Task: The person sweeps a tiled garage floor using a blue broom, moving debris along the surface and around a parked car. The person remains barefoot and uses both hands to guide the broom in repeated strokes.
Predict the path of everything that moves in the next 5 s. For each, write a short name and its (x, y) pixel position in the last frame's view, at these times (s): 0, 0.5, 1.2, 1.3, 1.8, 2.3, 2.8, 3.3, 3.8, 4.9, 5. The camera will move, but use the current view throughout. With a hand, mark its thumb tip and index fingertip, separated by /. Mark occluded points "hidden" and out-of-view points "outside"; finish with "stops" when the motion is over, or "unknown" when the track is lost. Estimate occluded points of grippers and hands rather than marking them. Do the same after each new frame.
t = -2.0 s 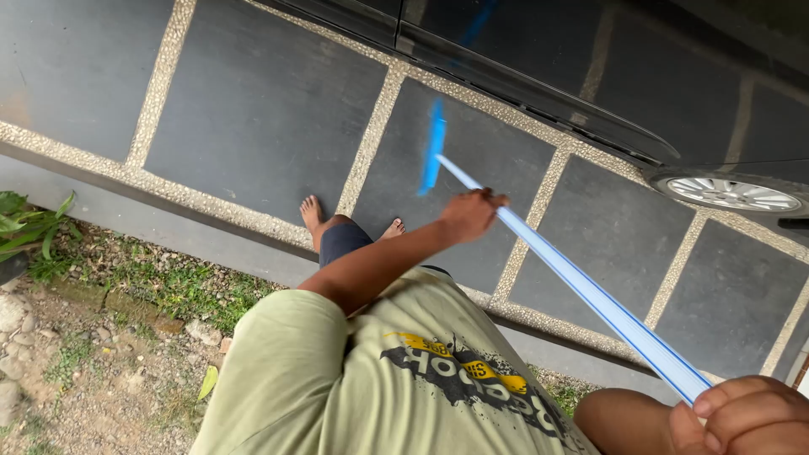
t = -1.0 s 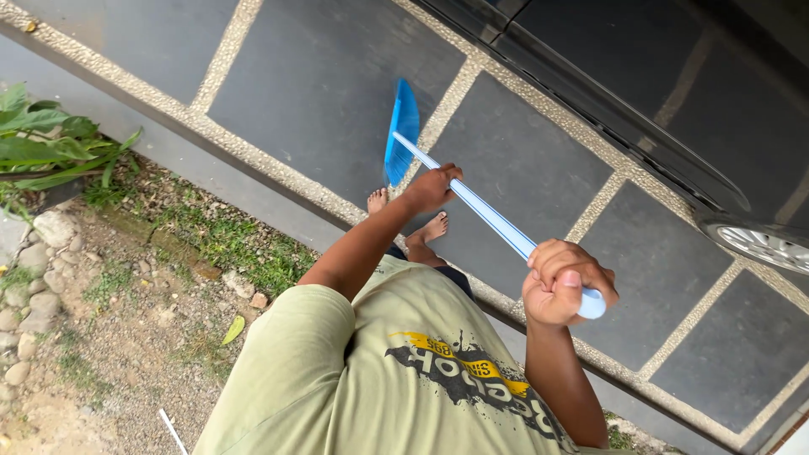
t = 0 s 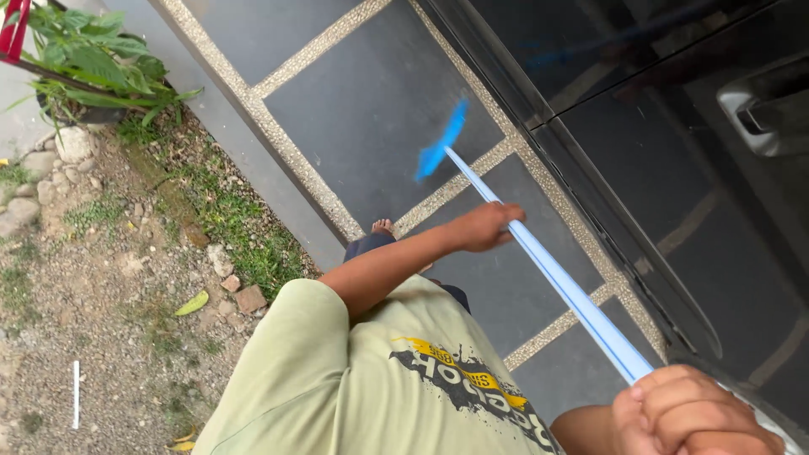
blue broom: (518, 231) (468, 175) (277, 5) (257, 7) (231, 78) (314, 182) (290, 114) (290, 125) (242, 29) outside outside
left hand: (513, 236)/(518, 226) (479, 205)/(485, 200) (317, 55)/(310, 44) (296, 55)/(285, 46) (273, 117)/(263, 119) (351, 226)/(339, 242) (306, 123)/(294, 131) (312, 136)/(297, 142) (276, 70)/(270, 74) outside outside
right hand: (615, 394)/(677, 441) (535, 146)/(560, 147) outside outside outside (213, 17)/(245, 3) outside outside outside outside outside

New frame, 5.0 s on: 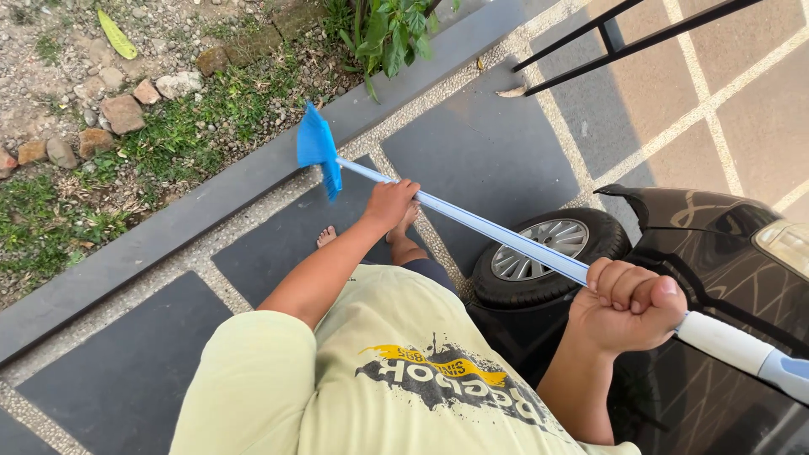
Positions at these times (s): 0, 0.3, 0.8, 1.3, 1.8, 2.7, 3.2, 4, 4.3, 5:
blue broom: (436, 205) (539, 150) (499, 204) (347, 236) (427, 238) (311, 310) (271, 404) (217, 435) (258, 450) outside
left hand: (416, 198)/(415, 191) (512, 143)/(516, 134) (479, 209)/(474, 196) (324, 227)/(318, 221) (420, 207)/(421, 197) (307, 264)/(305, 261) (308, 325)/(302, 317) (254, 345)/(216, 334) (316, 362)/(311, 347) outside
right hand: (667, 283)/(636, 314) (711, 254)/(683, 280) outside (555, 272)/(542, 301) (612, 427)/(591, 412) (457, 405)/(456, 424) outside outside outside outside

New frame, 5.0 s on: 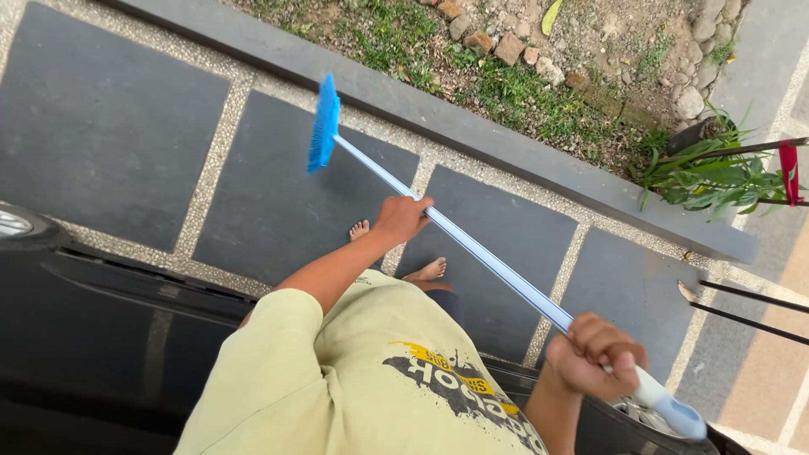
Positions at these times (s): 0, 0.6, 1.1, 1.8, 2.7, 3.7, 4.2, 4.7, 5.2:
blue broom: (442, 222) (540, 242) (629, 294) (723, 284) outside outside outside outside outside
left hand: (429, 219)/(428, 207) (521, 234)/(526, 224) (590, 284)/(598, 277) (649, 279)/(659, 274) (717, 320)/(723, 317) (767, 340)/(772, 336) outside (777, 356)/(780, 351) outside
right hand: (623, 352)/(606, 361) (620, 352)/(610, 368) outside outside outside outside outside outside outside

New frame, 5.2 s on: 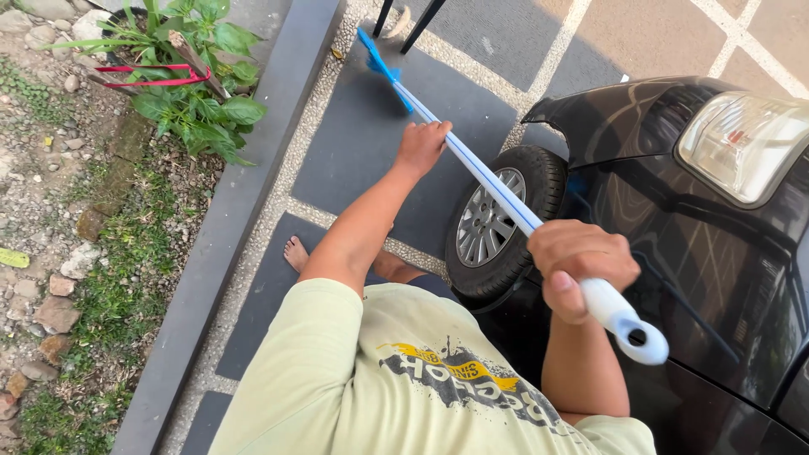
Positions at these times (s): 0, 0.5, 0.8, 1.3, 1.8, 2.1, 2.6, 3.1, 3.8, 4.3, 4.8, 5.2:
blue broom: (463, 152) (461, 210) (450, 159) (461, 152) (424, 314) (382, 439) (353, 409) (407, 274) (433, 268) (431, 196) (449, 194) (434, 191)
left hand: (447, 139)/(446, 131) (436, 210)/(428, 201) (419, 157)/(415, 153) (431, 148)/(435, 138) (397, 290)/(407, 288) (361, 408)/(371, 388) (353, 370)/(360, 365) (394, 244)/(401, 236) (410, 274)/(414, 268) (415, 197)/(411, 187) (432, 204)/(426, 190) (422, 207)/(425, 201)
right hand: (554, 274)/(560, 284) (690, 319)/(693, 323) (574, 204)/(583, 218) (562, 245)/(554, 263) outside outside outside (392, 392)/(380, 396) (427, 293)/(418, 308) (441, 235)/(434, 242) (394, 271)/(393, 282) (410, 187)/(410, 197)

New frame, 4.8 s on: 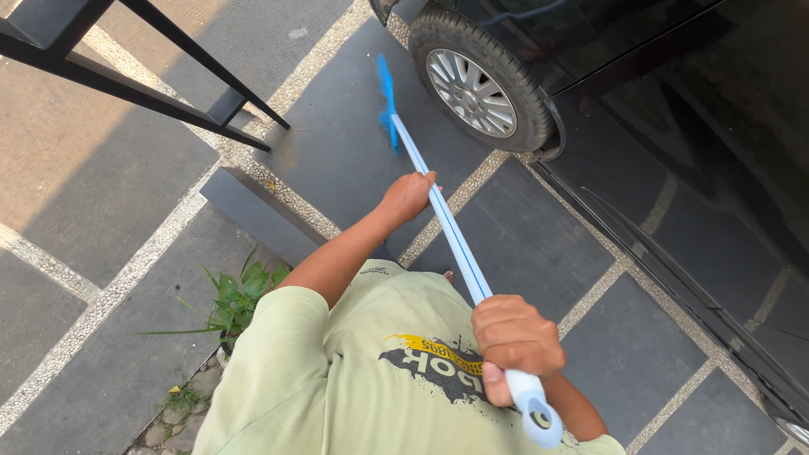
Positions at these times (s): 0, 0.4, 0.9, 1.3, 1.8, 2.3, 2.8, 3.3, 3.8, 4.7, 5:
blue broom: (440, 206) (432, 206) (411, 196) (413, 177) (378, 200) (402, 171) (362, 203) (441, 198) (401, 221) (602, 362) (602, 337)
left hand: (441, 190)/(426, 189) (440, 194)/(436, 186) (413, 177)/(397, 180) (428, 155)/(424, 142) (383, 179)/(376, 170) (414, 150)/(410, 136) (367, 184)/(358, 175) (450, 177)/(444, 166) (403, 204)/(395, 193) (576, 334)/(570, 325) (590, 294)/(588, 300)
right hand: (487, 359)/(495, 360) (427, 289)/(435, 295) (475, 329)/(480, 331) (388, 287)/(400, 291) (405, 315)/(420, 319) (376, 284)/(389, 287) (400, 311)/(414, 312) (439, 346)/(449, 350) (429, 319)/(446, 324) outside (577, 436)/(596, 443)

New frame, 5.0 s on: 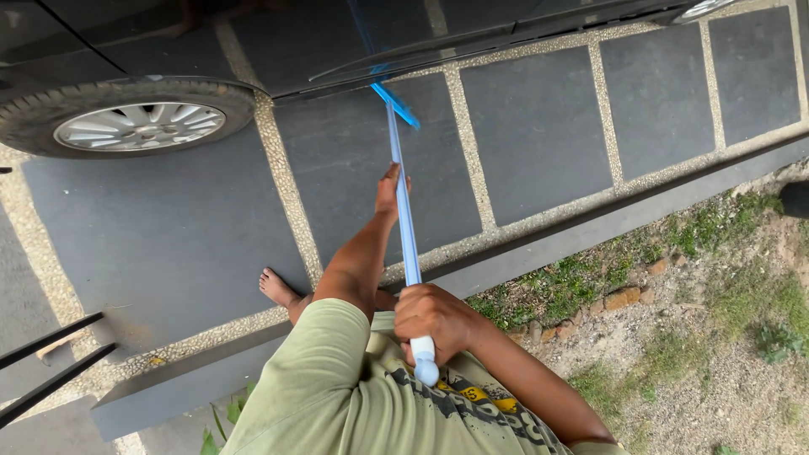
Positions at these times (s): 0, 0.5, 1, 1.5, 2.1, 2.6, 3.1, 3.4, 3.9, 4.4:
blue broom: (403, 202) (330, 242) (224, 307) (130, 331) (293, 249) (252, 261) (297, 251) (428, 228) (572, 193) (500, 173)
left hand: (395, 159)/(403, 163) (326, 213)/(333, 209) (245, 273)/(238, 256) (164, 304)/(147, 298) (332, 217)/(327, 208) (276, 243)/(272, 232) (287, 247)/(276, 237) (400, 223)/(392, 209) (552, 205)/(552, 185) (493, 186)/(488, 177)
right hand: (407, 346)/(422, 335) (357, 388)/(365, 373) (210, 448)/(226, 436) (175, 375)/(194, 371) (298, 430)/(326, 423) (257, 329)/(280, 332) (520, 237)/(519, 248) (669, 261)/(693, 268) (673, 259)/(710, 266) (546, 147)/(548, 152)

